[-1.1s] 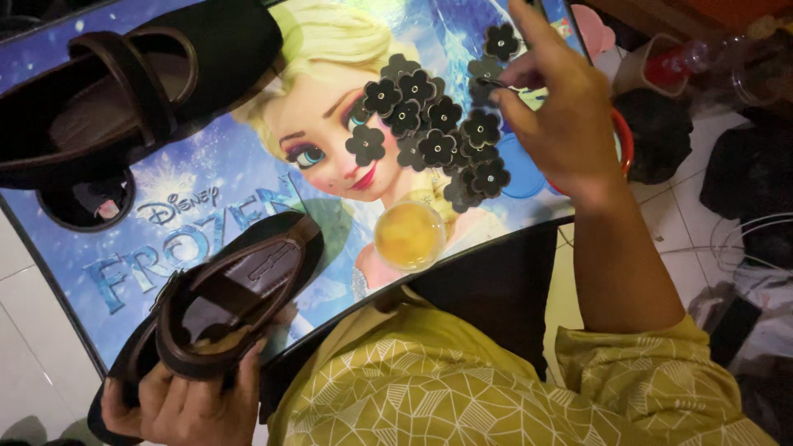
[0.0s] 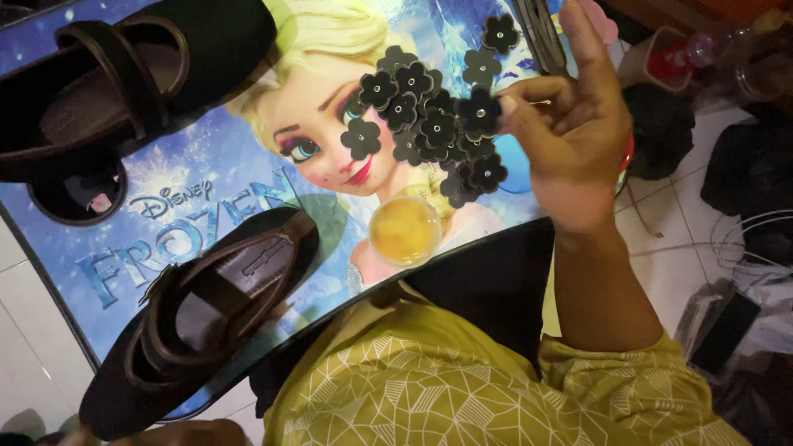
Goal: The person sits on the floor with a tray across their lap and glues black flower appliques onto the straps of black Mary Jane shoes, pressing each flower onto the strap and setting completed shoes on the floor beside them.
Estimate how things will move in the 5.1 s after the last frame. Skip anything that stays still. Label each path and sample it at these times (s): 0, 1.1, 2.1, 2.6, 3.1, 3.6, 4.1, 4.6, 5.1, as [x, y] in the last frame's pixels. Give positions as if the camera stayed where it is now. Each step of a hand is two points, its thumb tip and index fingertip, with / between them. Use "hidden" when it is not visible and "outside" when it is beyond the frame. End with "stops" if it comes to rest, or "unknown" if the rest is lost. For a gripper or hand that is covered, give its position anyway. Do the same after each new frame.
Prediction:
black flower applique: [482, 114] [357, 303] [376, 294] [379, 299] [375, 294] [375, 300] [368, 323] [303, 335] [179, 300]
left hand: [217, 392]/[180, 373] [359, 315]/[350, 285] [362, 311]/[354, 255] [361, 322]/[347, 256] [362, 319]/[345, 256] [359, 321]/[344, 257] [344, 341]/[339, 267] [176, 378]/[125, 353] [29, 327]/[53, 238]
right hand: [502, 106]/[565, 21] [390, 292]/[395, 237] [421, 321]/[400, 300] [423, 299]/[395, 289] [413, 313]/[379, 302] [415, 304]/[380, 291] [395, 317]/[404, 324] [327, 327]/[308, 257] [180, 284]/[118, 209]

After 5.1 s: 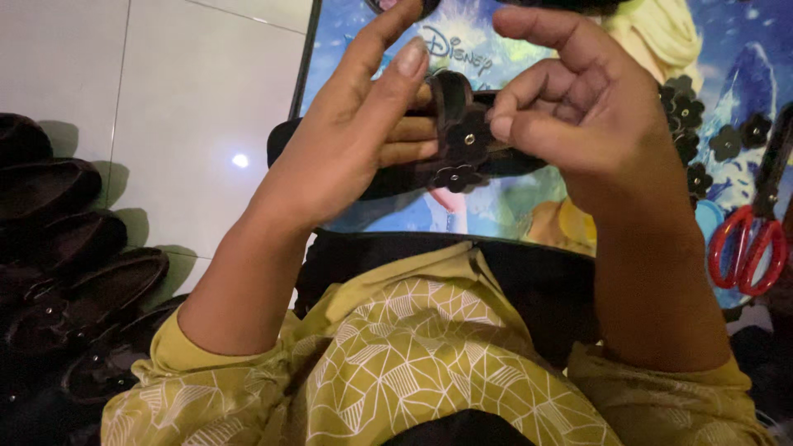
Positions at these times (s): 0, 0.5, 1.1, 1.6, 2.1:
black Mary Jane shoe: [424, 165] [421, 152] [417, 152] [430, 142] [428, 161]
black flower applique: [470, 139] [466, 109] [460, 107] [458, 125] [433, 196]
left hand: [404, 62]/[407, 9] [452, 108]/outside [446, 114]/outside [444, 142]/[427, 9] [435, 209]/[406, 96]
right hand: [510, 126]/[509, 30] [503, 87]/outside [491, 89]/outside [598, 193]/[587, 48] [649, 315]/[674, 233]

